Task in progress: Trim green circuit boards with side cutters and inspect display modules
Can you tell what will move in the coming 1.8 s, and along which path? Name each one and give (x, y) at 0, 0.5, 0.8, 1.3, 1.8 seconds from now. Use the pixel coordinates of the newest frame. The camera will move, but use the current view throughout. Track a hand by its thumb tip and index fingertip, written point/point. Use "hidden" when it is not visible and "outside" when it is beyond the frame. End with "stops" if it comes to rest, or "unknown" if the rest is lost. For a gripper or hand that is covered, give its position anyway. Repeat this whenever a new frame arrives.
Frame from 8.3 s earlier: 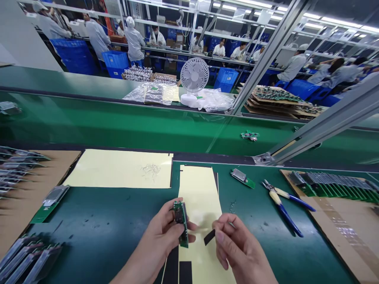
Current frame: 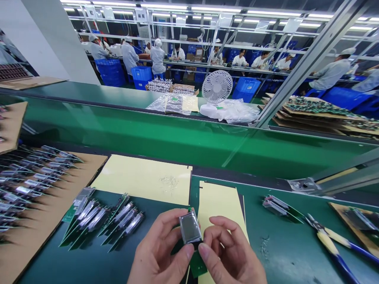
green circuit board with display: hidden (189, 234) (190, 238) (193, 243) (193, 239)
black tape strip: hidden (194, 243) (194, 246) (194, 251) (194, 245)

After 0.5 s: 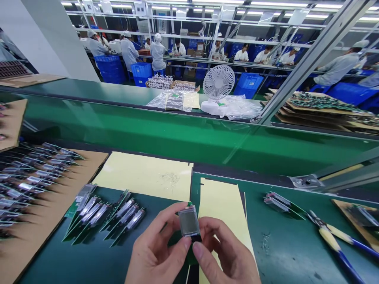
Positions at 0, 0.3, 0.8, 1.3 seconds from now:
green circuit board with display: (190, 230) (192, 234) (194, 239) (194, 235)
black tape strip: (195, 239) (195, 242) (195, 247) (196, 241)

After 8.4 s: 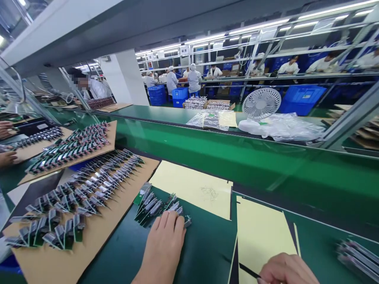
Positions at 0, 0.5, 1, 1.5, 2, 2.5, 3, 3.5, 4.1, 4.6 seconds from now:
green circuit board with display: (182, 225) (243, 249) (248, 256) (251, 257) (250, 259) (247, 255) (249, 260) (248, 260) (243, 251) (246, 256)
left hand: (185, 226)/(187, 225) (251, 257)/(239, 219) (250, 281)/(242, 227) (254, 262)/(245, 228) (257, 259)/(244, 226) (263, 271)/(243, 226) (265, 280)/(246, 230) (255, 262)/(243, 231) (250, 247)/(238, 228) (248, 253)/(241, 230)

